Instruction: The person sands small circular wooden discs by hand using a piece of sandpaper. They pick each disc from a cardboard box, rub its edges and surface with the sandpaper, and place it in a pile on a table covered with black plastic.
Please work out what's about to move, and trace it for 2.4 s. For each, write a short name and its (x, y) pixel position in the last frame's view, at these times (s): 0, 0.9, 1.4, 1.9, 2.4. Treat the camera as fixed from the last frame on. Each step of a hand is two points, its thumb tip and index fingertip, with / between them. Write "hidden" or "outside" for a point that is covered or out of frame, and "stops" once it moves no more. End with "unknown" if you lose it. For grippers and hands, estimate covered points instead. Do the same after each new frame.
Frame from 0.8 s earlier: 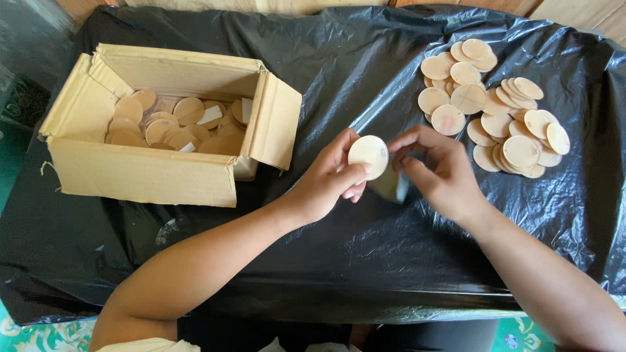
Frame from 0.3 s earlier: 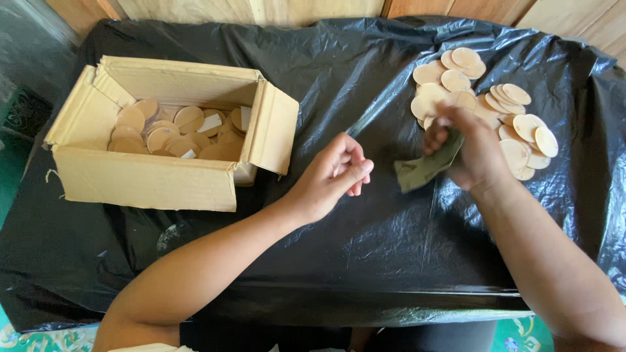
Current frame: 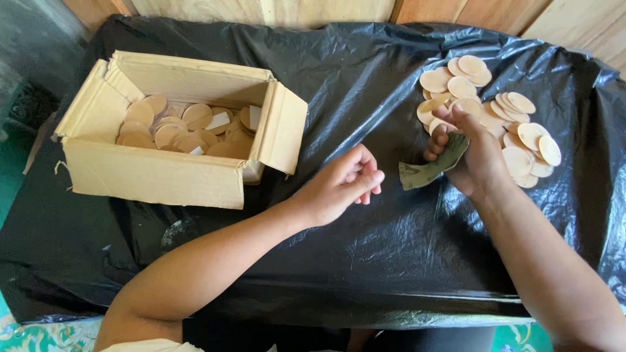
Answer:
left hand: (380, 175)/(374, 177) (252, 67)/(243, 69) (198, 112)/(194, 99) (198, 125)/(200, 119) (204, 117)/(200, 101)
right hand: (457, 107)/(435, 113) (442, 118)/(434, 100) (479, 107)/(445, 110) (473, 107)/(436, 116) (473, 109)/(433, 117)

